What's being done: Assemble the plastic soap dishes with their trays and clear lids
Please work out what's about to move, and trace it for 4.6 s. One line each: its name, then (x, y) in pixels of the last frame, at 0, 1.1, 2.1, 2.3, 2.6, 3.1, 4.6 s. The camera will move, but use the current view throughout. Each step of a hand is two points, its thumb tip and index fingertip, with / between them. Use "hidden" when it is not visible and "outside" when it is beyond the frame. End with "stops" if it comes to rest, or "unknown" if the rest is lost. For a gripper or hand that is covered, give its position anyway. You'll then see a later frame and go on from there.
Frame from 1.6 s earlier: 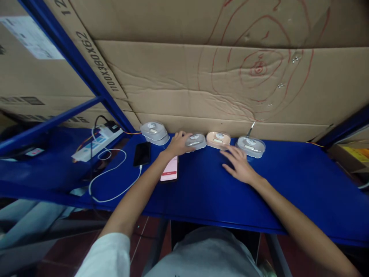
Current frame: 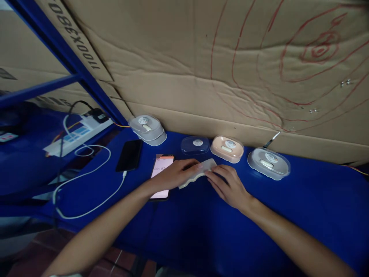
gray slotted soap tray: (199, 171) (198, 169) (191, 169) stops
cream soap dish base: (191, 181) (191, 202) stops
peach slotted soap tray: (227, 150) (223, 148) (207, 164) (208, 166) (222, 160) (232, 168) (231, 168)
cream soap dish base: hidden hidden (207, 163) (208, 165) (214, 181) (236, 209) (237, 209)
clear lid with round sticker: (270, 160) (270, 160) (270, 160) (270, 160) (270, 160) (270, 160) (269, 150)
light gray slotted soap tray: (269, 165) (269, 165) (269, 165) (269, 165) (269, 165) (269, 165) (227, 191)
left hand: (203, 165)/(203, 170) (203, 171)/(202, 151) (207, 175)/(201, 152) (209, 177)/(204, 154) (217, 197)/(208, 162) (227, 226)/(232, 192) (231, 214)/(222, 173)
right hand: (212, 182)/(201, 174) (223, 157)/(226, 139) (222, 165)/(214, 155) (216, 179)/(214, 175) (236, 160)/(235, 161) (237, 180)/(233, 177) (263, 160)/(265, 140)

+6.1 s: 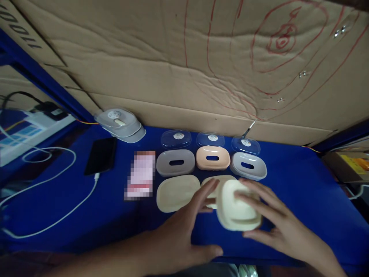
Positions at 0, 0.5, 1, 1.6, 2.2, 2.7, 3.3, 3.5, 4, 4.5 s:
clear lid with round sticker: (176, 138) (176, 138) (176, 138) (176, 138) (176, 138) (172, 151) (175, 213) (175, 213) (173, 148) (176, 136)
gray slotted soap tray: (176, 162) (176, 162) (176, 162) (171, 165) (174, 215) (170, 213) (174, 217) (175, 217) (174, 152) (176, 140)
cream soap dish base: (178, 193) (178, 193) (175, 204) (168, 213) (172, 216) (168, 213) (172, 216) (173, 215) (174, 153) (176, 140)
cream soap dish base: (214, 187) (214, 187) (214, 187) (214, 187) (214, 187) (214, 187) (214, 187) (214, 187) (214, 187) (205, 199)
cream soap dish base: (238, 205) (264, 200) (260, 202) stops
left hand: (214, 248)/(213, 184) (175, 218)/(180, 212) (153, 247)/(154, 219) (148, 206)/(171, 197) (153, 210)/(173, 200) (150, 208)/(171, 199) (149, 207)/(175, 198) (151, 206)/(175, 198) (146, 205)/(175, 190) (158, 212)/(177, 197)
right hand: (246, 232)/(238, 196) (237, 214)/(229, 191) (192, 222)/(185, 214) (178, 180)/(173, 172) (177, 188)/(167, 181) (174, 160)/(168, 143) (184, 235)/(167, 207) (184, 241)/(169, 207) (176, 164)/(172, 143) (208, 206)/(197, 182)

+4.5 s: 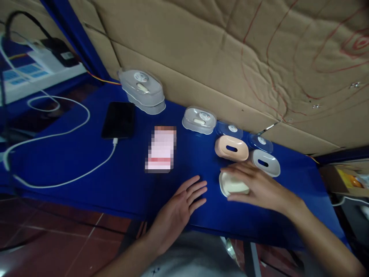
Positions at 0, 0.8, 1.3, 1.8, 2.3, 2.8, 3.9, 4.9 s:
clear lid with round sticker: (229, 130) (229, 130) (229, 130) (229, 132) (233, 156) (216, 192) (231, 130) (235, 130)
peach slotted soap tray: (232, 148) (223, 157) (210, 192) (212, 196) (215, 194) (215, 194) (230, 133) (233, 134)
cream soap dish base: (235, 183) (210, 195) (210, 192) (212, 195) (215, 193) (215, 193) (231, 135) (234, 135)
cream soap dish base: (272, 195) (272, 195) (272, 195) (272, 195) (272, 195) (272, 195) (272, 195) (218, 193)
left hand: (185, 187)/(200, 177) (193, 179)/(211, 179) (192, 179)/(211, 181) (193, 182)/(200, 182) (195, 179)/(209, 178) (196, 178)/(216, 179) (201, 186)/(218, 179) (201, 184)/(219, 183)
right hand: (227, 190)/(219, 167) (232, 173)/(225, 162) (219, 210)/(205, 201) (231, 144)/(230, 129) (231, 169)/(232, 151) (216, 219)/(212, 184) (230, 143)/(235, 122) (253, 181)/(252, 164)

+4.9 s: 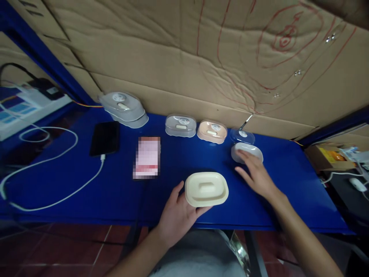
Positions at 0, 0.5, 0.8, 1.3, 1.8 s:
clear lid with round sticker: (243, 136) (243, 136) (243, 136) (239, 146) (203, 183)
light gray slotted soap tray: (247, 154) (202, 183) (199, 184) (207, 184) (199, 183)
right hand: (236, 172)/(232, 156) (210, 206)/(201, 191) (216, 198)/(206, 180) (234, 155)/(239, 139) (202, 208)/(199, 174)

